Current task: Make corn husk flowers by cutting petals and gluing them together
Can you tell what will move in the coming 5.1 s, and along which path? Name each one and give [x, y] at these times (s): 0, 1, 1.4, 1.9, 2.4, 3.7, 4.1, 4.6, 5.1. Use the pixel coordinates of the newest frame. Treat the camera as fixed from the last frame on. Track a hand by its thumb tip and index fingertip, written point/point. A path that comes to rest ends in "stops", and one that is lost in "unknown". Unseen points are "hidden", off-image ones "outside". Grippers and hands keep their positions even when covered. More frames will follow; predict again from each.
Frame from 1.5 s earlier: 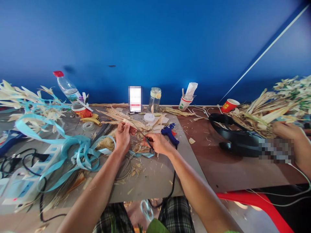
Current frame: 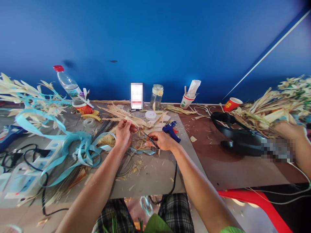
black-handled scissors: [151, 139] [152, 139] [153, 139] [154, 130] [153, 129] [155, 131] [154, 134] stops
corn husk petal: [134, 125] [135, 126] [135, 125] [135, 126] [137, 124] [145, 125] [144, 126] stops
left hand: [132, 120]/[130, 124] [134, 121]/[131, 127] [135, 122]/[132, 127] [132, 120]/[129, 123] [135, 121]/[131, 123] [143, 126]/[143, 128] [142, 126]/[143, 128] [144, 128]/[143, 131] [145, 127]/[145, 131]
right hand: [145, 145]/[148, 142] [147, 146]/[151, 145] [148, 147]/[153, 146] [149, 136]/[152, 134] [149, 136]/[153, 128] [150, 132]/[147, 128] [149, 138]/[146, 133] [150, 140]/[148, 134] [149, 141]/[149, 139]

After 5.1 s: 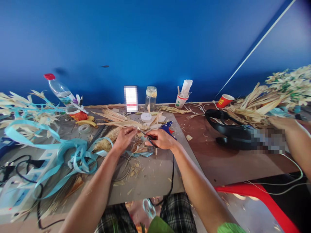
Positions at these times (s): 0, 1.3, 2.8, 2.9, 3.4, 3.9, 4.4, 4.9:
corn husk petal: [140, 130] [131, 126] [147, 128] [147, 128] [169, 118] stops
left hand: [140, 130]/[140, 133] [128, 124]/[124, 124] [146, 131]/[141, 132] [146, 131]/[142, 132] [143, 124]/[141, 125] [149, 119]/[143, 114] [149, 118]/[143, 114] [147, 116]/[145, 118]
right hand: [145, 143]/[145, 141] [147, 143]/[147, 134] [147, 129]/[147, 131] [146, 128]/[146, 131] [168, 117]/[167, 123] [172, 116]/[172, 124] stops

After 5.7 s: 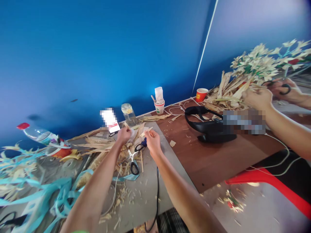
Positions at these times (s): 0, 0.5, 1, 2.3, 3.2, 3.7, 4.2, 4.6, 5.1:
corn husk petal: [147, 131] [147, 131] [147, 131] [125, 152] [122, 155] [122, 155] [123, 156] [126, 152] [114, 153]
partly made corn husk flower: hidden hidden [128, 133] [113, 157] [121, 160] [122, 160] [121, 160] [115, 158] [110, 156]
left hand: [130, 131]/[130, 132] [129, 130]/[129, 132] [128, 127]/[128, 129] [120, 164]/[120, 164] [125, 171]/[127, 169] [126, 167]/[127, 167] [127, 167]/[127, 167] [119, 165]/[121, 163] [112, 163]/[117, 159]
right hand: [146, 131]/[150, 138] [147, 131]/[150, 137] [147, 131]/[150, 137] [124, 151]/[129, 157] [124, 150]/[127, 155] [123, 152]/[125, 156] [123, 152]/[127, 156] [127, 148]/[131, 153] [126, 137]/[127, 132]

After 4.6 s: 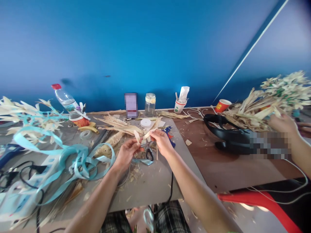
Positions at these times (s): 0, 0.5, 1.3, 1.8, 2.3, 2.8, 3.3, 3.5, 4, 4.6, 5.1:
corn husk petal: [147, 135] [137, 133] [136, 131] [137, 133] [142, 134] [144, 133] [143, 133] [142, 134] [141, 135] [134, 130] [128, 129]
partly made corn husk flower: [137, 137] [132, 134] [132, 134] [133, 135] [135, 136] [136, 136] [137, 136] [137, 136] [136, 136] [129, 133] [124, 132]
left hand: [142, 144]/[140, 144] [135, 140]/[137, 140] [134, 139]/[137, 141] [136, 142]/[137, 141] [139, 142]/[138, 143] [138, 142]/[135, 139] [140, 144]/[139, 141] [140, 145]/[139, 141] [140, 144]/[139, 141] [134, 140]/[130, 139] [129, 138]/[126, 138]
right hand: [149, 132]/[152, 137] [150, 121]/[149, 117] [138, 115]/[136, 110] [137, 135]/[137, 138] [142, 135]/[144, 139] [142, 135]/[144, 139] [141, 136]/[144, 140] [141, 136]/[144, 140] [141, 137]/[143, 140] [154, 129]/[152, 131] [171, 124]/[169, 123]

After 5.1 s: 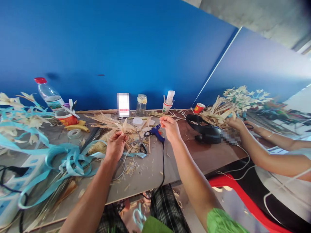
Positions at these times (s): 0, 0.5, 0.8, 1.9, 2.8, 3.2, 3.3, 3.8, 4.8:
blue hot glue gun: [156, 131] [155, 131] [156, 131] [167, 103] [143, 137] stops
right hand: [162, 121]/[160, 120] [155, 140]/[157, 134] [158, 137]/[158, 134] [167, 103]/[165, 106] [140, 140]/[137, 143] [140, 139]/[137, 143] [140, 139]/[136, 143] [139, 140]/[139, 147] [138, 142]/[139, 149]

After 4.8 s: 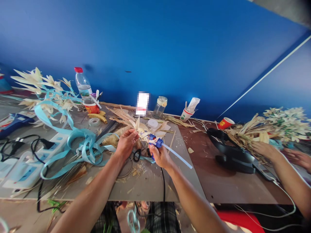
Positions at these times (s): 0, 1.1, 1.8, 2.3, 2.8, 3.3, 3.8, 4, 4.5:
blue hot glue gun: [155, 142] [156, 141] [157, 140] [157, 140] [156, 140] [157, 140] [165, 133] [171, 131] [169, 135]
right hand: [152, 145]/[150, 152] [152, 145]/[151, 150] [153, 144]/[152, 151] [153, 144]/[153, 150] [152, 144]/[152, 151] [153, 144]/[152, 150] [160, 137]/[159, 138] [165, 134]/[168, 134] [166, 140]/[171, 138]

